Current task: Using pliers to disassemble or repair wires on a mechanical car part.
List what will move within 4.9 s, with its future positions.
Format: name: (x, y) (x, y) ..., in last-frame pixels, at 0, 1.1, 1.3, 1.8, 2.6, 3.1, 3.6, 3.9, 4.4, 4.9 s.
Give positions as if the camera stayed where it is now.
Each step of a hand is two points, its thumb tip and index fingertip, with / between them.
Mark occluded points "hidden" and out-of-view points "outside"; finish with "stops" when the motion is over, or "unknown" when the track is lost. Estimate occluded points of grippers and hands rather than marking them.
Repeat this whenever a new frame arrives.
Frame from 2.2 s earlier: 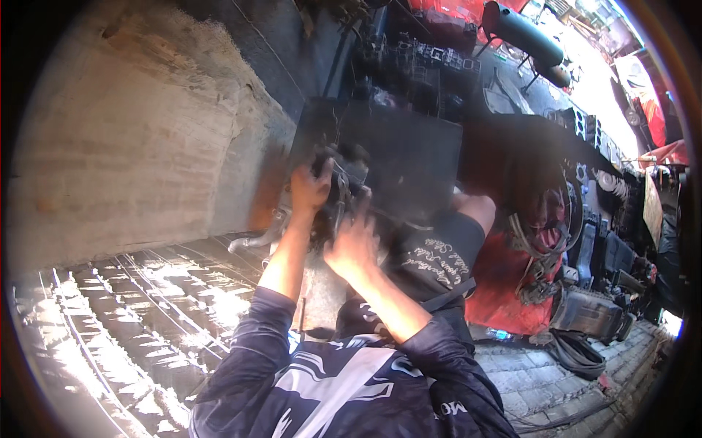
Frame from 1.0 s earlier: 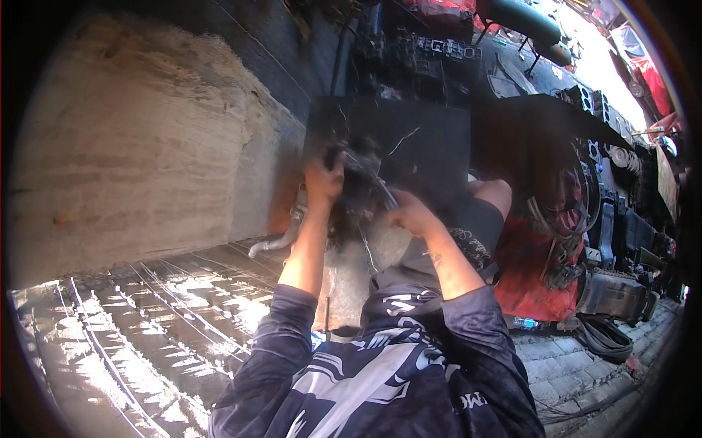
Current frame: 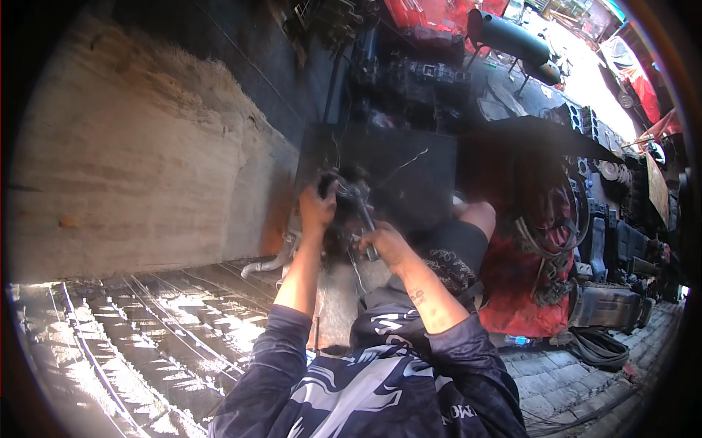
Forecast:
teal-handled pliers: (366, 223) (352, 214) (353, 213) (355, 209) (356, 209) (364, 229) (361, 226) (357, 226) (368, 229) (391, 225)
dark metal car part with wires: (344, 208) (340, 205) (337, 204) (341, 204) (338, 206) (330, 210) (323, 209) (322, 214) (323, 217) (332, 211)
left hand: (336, 183)/(332, 175) (331, 184)/(324, 177) (330, 182)/(323, 178) (333, 185)/(329, 178) (334, 184)/(330, 180) (320, 182)/(319, 178) (311, 181)/(309, 179) (314, 178)/(314, 173) (312, 196)/(320, 180) (322, 175)/(320, 170)
right hand: (362, 244)/(349, 231) (352, 241)/(352, 227) (349, 241)/(354, 219) (358, 240)/(358, 224) (363, 240)/(364, 227) (371, 252)/(359, 233) (372, 254)/(368, 251) (370, 249)/(369, 244) (377, 255)/(374, 249) (388, 248)/(398, 227)

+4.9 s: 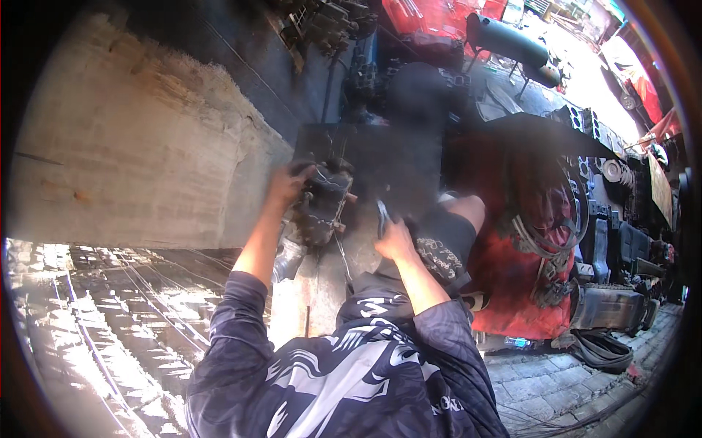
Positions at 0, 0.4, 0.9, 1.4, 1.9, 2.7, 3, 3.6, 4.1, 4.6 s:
teal-handled pliers: (382, 219) (377, 240) stops
left hand: (313, 169)/(312, 165) (328, 168)/(324, 168) (332, 169)/(328, 170) (332, 181)/(333, 169) (323, 187)/(324, 184) (318, 185)/(329, 176) (317, 192)/(326, 182) (328, 200)/(329, 186) (334, 191)/(326, 181) (332, 186)/(327, 183)
right hand: (378, 240)/(389, 221) (365, 206)/(383, 188) (351, 177)/(340, 188) (366, 162)/(354, 173) (352, 164)/(345, 175) (344, 161)/(340, 174) (341, 163)/(338, 177) (332, 152)/(333, 162) (336, 154)/(335, 165) (341, 158)/(338, 169)

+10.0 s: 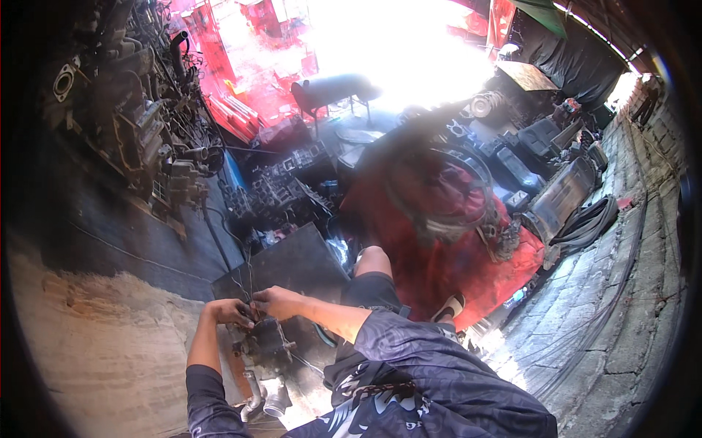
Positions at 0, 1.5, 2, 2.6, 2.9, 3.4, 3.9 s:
right hand: (253, 305)/(257, 308) (249, 297)/(255, 302) (247, 294)/(252, 299) (252, 290)/(254, 298) (251, 300)/(254, 303) stops

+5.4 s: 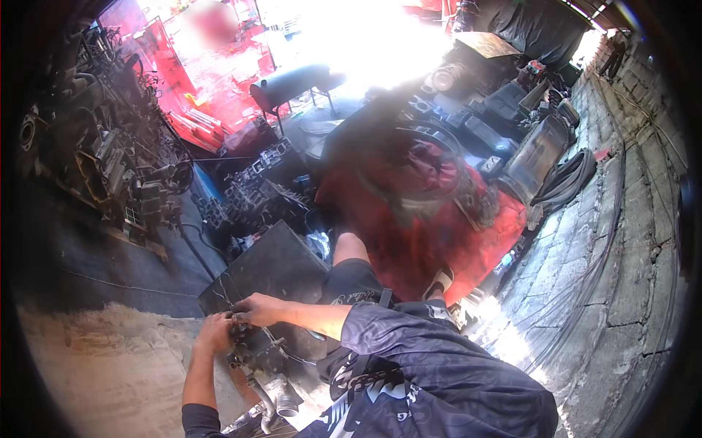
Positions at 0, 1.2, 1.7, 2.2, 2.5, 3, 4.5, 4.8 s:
teal-handled pliers: (317, 335) (317, 335) (317, 335) (317, 335) (317, 335) (317, 335) (278, 352) (285, 334)
left hand: (235, 335)/(237, 324) (235, 336)/(243, 329) (241, 340)/(237, 335) (247, 338)/(243, 334) (252, 334)/(247, 332) (252, 334)/(247, 331) (239, 345)/(238, 343) (238, 346)/(238, 343)
right hand: (235, 319)/(233, 313) (237, 322)/(233, 316) (234, 316)/(234, 315) (243, 298)/(247, 305) (244, 290)/(250, 295) (284, 325)/(284, 307) (278, 330)/(267, 344) (282, 331)/(277, 335)

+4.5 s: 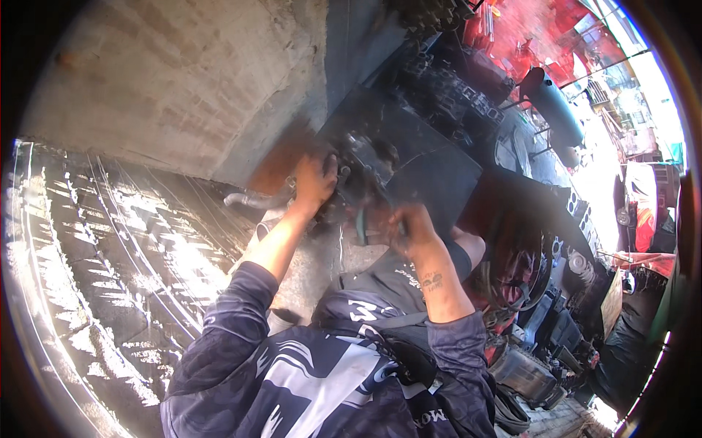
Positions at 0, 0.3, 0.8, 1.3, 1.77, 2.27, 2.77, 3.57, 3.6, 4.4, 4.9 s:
teal-handled pliers: (364, 222) (383, 219) (389, 196) (393, 204) (377, 214) (365, 211) (369, 207) (365, 204) (365, 203) (380, 191) (387, 210)
right hand: (396, 218)/(366, 204) (388, 216)/(375, 207) (402, 217)/(399, 198) (406, 224)/(399, 210) (404, 242)/(372, 207) (387, 236)/(360, 206) (384, 226)/(369, 205) (376, 220)/(367, 202) (374, 220)/(367, 203) (379, 228)/(391, 205) (387, 238)/(375, 223)

